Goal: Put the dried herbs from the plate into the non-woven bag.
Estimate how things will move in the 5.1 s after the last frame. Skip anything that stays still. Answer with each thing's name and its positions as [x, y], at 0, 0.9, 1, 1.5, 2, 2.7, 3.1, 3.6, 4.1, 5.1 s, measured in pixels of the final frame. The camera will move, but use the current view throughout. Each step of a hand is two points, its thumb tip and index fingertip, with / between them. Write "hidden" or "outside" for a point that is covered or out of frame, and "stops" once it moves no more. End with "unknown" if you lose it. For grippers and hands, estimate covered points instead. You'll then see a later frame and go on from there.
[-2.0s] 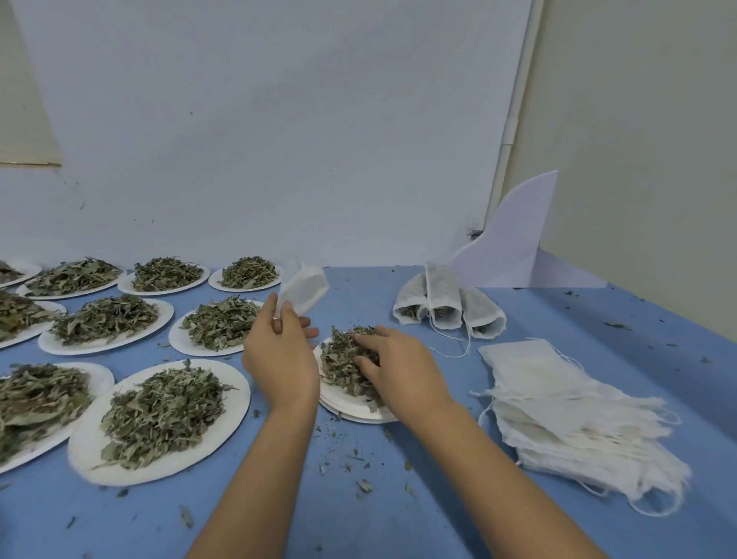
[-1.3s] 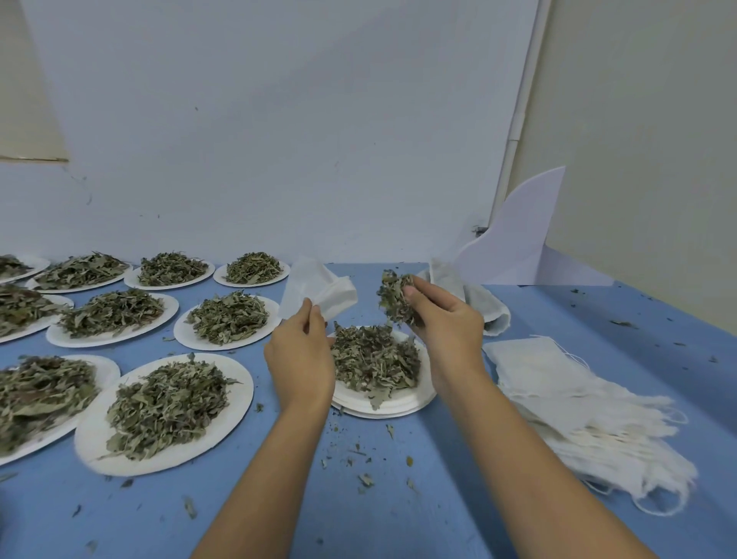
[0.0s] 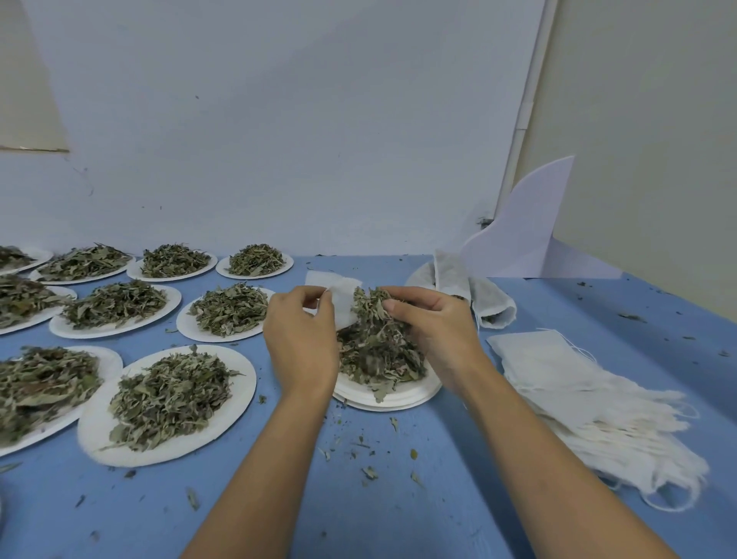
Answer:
white non-woven bag: [334, 292] [350, 283] [342, 284] [336, 279] [343, 272] [365, 281] [369, 281] [377, 275] stops
handful of dried herbs: [371, 309] [385, 312] [376, 310] [366, 306] [358, 304] [373, 313] [373, 311] [373, 303] [384, 304] [377, 304]
left hand: [320, 286]/[320, 287] [403, 314]/[388, 297] [395, 308]/[375, 294] [378, 301]/[362, 295] [374, 304]/[352, 287] [388, 316]/[384, 293] [377, 303]/[378, 294] [360, 296]/[363, 283] [380, 326]/[381, 274] [370, 302]/[373, 281]
right hand: [377, 306]/[376, 294] [390, 295]/[380, 285] [385, 292]/[367, 290] [384, 285]/[374, 290] [395, 289]/[374, 289] [393, 298]/[380, 295] [393, 300]/[393, 305] [387, 297]/[385, 307] [403, 284]/[395, 296] [395, 292]/[387, 301]

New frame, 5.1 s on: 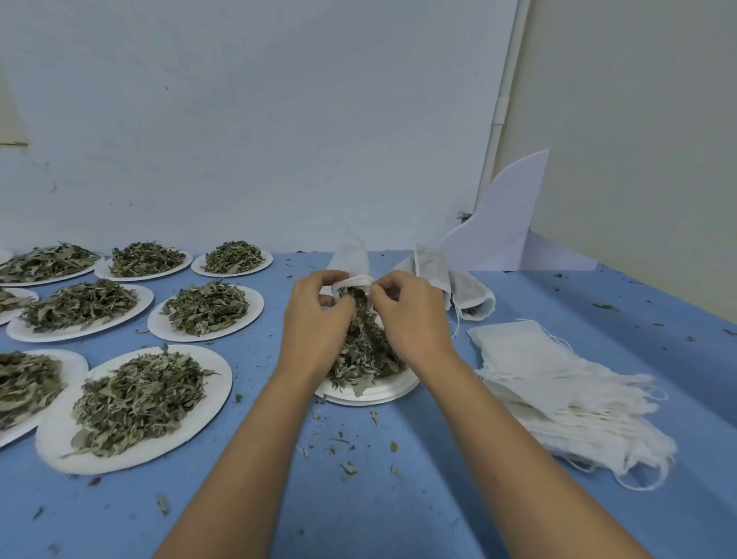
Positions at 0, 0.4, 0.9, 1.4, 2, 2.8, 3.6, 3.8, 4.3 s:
white non-woven bag: [351, 265] [328, 273] [367, 278] [357, 285] [316, 283] [315, 277] [340, 278] [336, 281] [364, 307]
handful of dried herbs: [356, 297] [361, 292] [367, 286] [355, 289] [319, 297] [314, 278] hidden hidden hidden
handful of dried herbs: hidden hidden hidden hidden hidden [357, 347] [361, 315] [371, 318] [386, 317]
left hand: [349, 295]/[351, 274] [326, 293]/[321, 286] [346, 302]/[344, 261] [352, 294]/[337, 276] [300, 282]/[292, 281] [294, 274]/[290, 271] [332, 275]/[335, 277] [350, 286]/[357, 282] [396, 329]/[375, 299]
right hand: [374, 285]/[366, 294] [345, 293]/[355, 305] [396, 288]/[386, 293] [376, 292]/[368, 301] [339, 298]/[350, 289] [378, 339]/[361, 331] [364, 304]/[361, 292] [374, 303]/[370, 292] [392, 304]/[380, 296]

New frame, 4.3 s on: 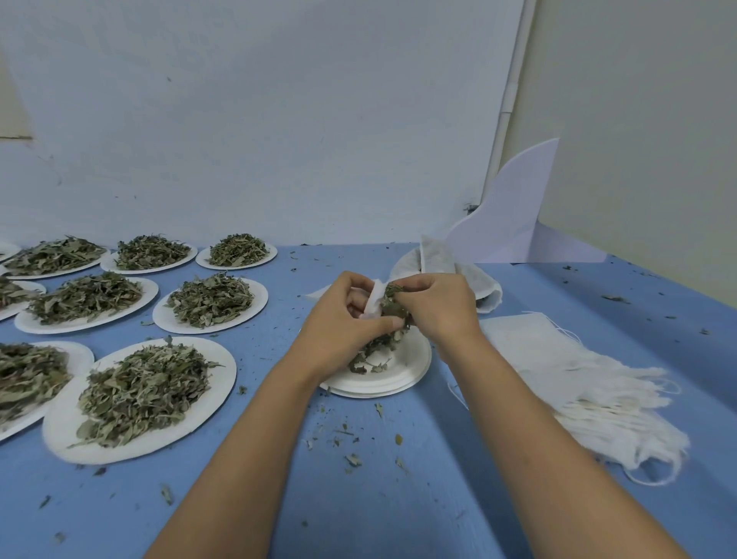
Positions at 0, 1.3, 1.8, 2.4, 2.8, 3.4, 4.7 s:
white non-woven bag: [368, 299] [344, 281] [364, 285] [337, 286] [370, 282] [332, 280] [337, 287]
handful of dried herbs: [390, 309] [357, 291] [355, 291] [353, 290] [380, 289] hidden [347, 296]
left hand: [401, 321]/[379, 291] [356, 303]/[355, 268] [374, 303]/[375, 280] [327, 275]/[340, 270] [379, 277]/[377, 270] [350, 274]/[329, 266] [336, 280]/[334, 274]
right hand: [397, 296]/[384, 288] [359, 291]/[356, 279] [373, 284]/[381, 281] [359, 312]/[348, 267] [386, 282]/[370, 263] [376, 292]/[360, 249] [358, 289]/[362, 295]

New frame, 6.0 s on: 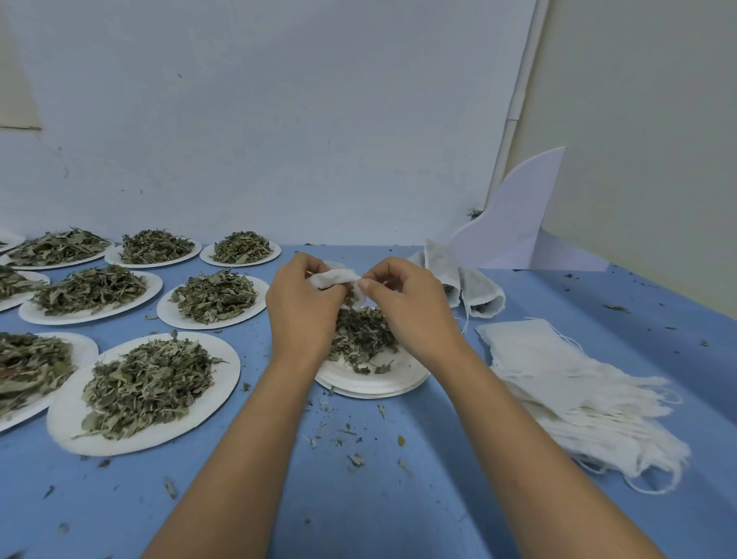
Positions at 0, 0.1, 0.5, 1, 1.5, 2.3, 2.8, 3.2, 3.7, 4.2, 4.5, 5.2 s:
white non-woven bag: [337, 282] [347, 280] [343, 281] [361, 282] [357, 288] [331, 268] [314, 261] [318, 265] [319, 273] [345, 284] [346, 290] [329, 305]
handful of dried herbs: [355, 287] [355, 287] [359, 287] [363, 287] [350, 280] [330, 268] [312, 264] [316, 267] [319, 275] hidden hidden hidden
handful of dried herbs: hidden hidden hidden hidden hidden [353, 334] [350, 340] [353, 343] [352, 338] [400, 296] [383, 299] [388, 320]
left hand: [342, 279]/[333, 278] [358, 279]/[342, 269] [339, 282]/[329, 285] [379, 305]/[356, 272] [357, 288]/[342, 287] [317, 259]/[306, 259] [295, 255]/[287, 253] [298, 260]/[289, 257] [304, 268]/[294, 265] [333, 266]/[325, 274] [341, 268]/[334, 279] [403, 336]/[383, 308]
right hand: [361, 279]/[361, 287] [371, 272]/[370, 280] [359, 280]/[364, 284] [385, 267]/[381, 272] [381, 267]/[376, 275] [348, 293]/[373, 261] [324, 334]/[333, 324] [342, 324]/[344, 291] [379, 341]/[364, 346] [402, 287]/[399, 276] [384, 288]/[380, 275] [386, 311]/[376, 301]

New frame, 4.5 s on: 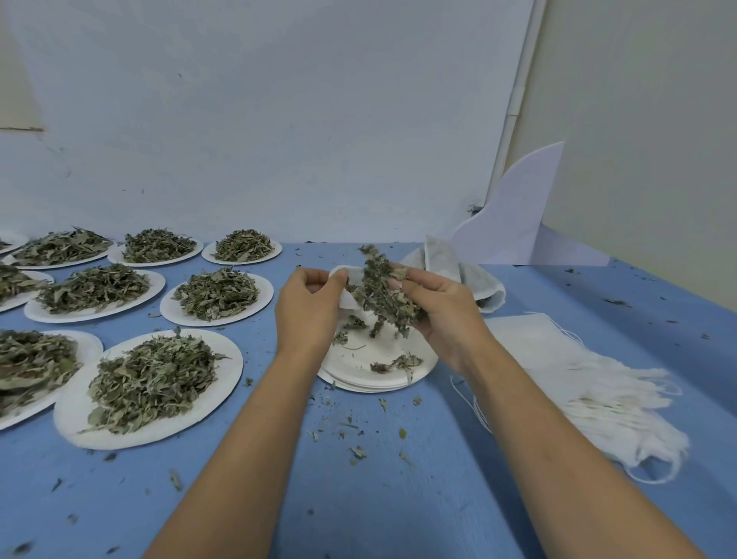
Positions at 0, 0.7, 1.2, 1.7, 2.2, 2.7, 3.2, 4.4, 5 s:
white non-woven bag: [347, 286] [330, 300] [320, 307] [318, 310] [329, 299] [349, 298] [364, 301] [366, 289] [359, 280]
handful of dried herbs: [383, 294] [388, 315] [381, 316] [377, 317] [380, 314] [384, 317] [384, 313] [369, 297] [346, 292]
left hand: [341, 264]/[335, 275] [404, 331]/[383, 303] [385, 322]/[372, 305] [387, 313]/[365, 306] [384, 307]/[358, 304] [395, 317]/[367, 311] [390, 318]/[365, 311] [380, 306]/[353, 295] [343, 307]/[334, 309]
right hand: [384, 283]/[380, 270] [387, 306]/[377, 296] [384, 306]/[373, 293] [387, 291]/[375, 310] [404, 274]/[389, 288] [389, 294]/[381, 292] [386, 291]/[376, 287] [385, 282]/[379, 288] [367, 304]/[361, 309]

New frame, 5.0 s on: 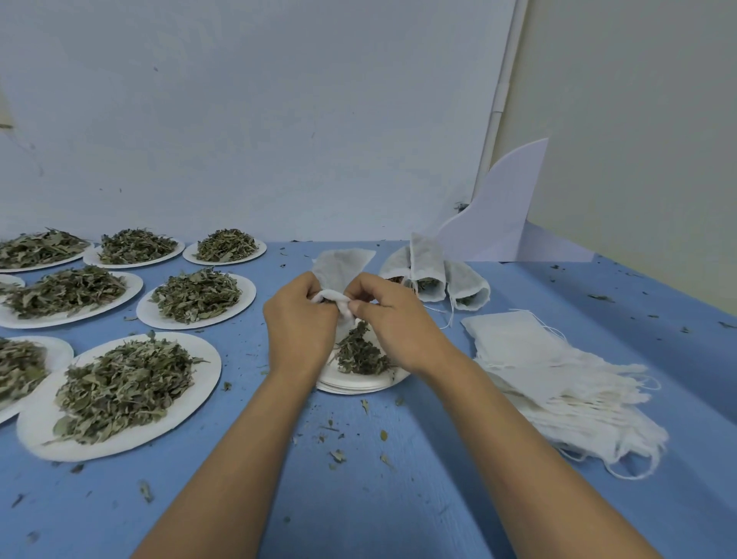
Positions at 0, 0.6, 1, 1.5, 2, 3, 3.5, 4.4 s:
white non-woven bag: [340, 279] [308, 280] [302, 278] [295, 274] [290, 271] [292, 271] [297, 272] [291, 274]
handful of dried herbs: [326, 292] [302, 288] [300, 285] [293, 282] [281, 276] [288, 275] stops
handful of dried herbs: [362, 352] [362, 352] [332, 335] [323, 332] [316, 333] [342, 331] [342, 335] [326, 337]
left hand: [324, 307]/[313, 309] [309, 282]/[293, 299] [306, 278]/[285, 298] [299, 272]/[278, 294] [295, 264]/[280, 281] [298, 264]/[280, 283] [303, 268]/[275, 293] [298, 271]/[272, 294]
right hand: [347, 303]/[342, 309] [391, 328]/[388, 344] [361, 316]/[356, 322] [300, 342]/[306, 313] [298, 335]/[294, 333] [337, 335]/[327, 338] [332, 325]/[348, 334] [323, 336]/[312, 339]

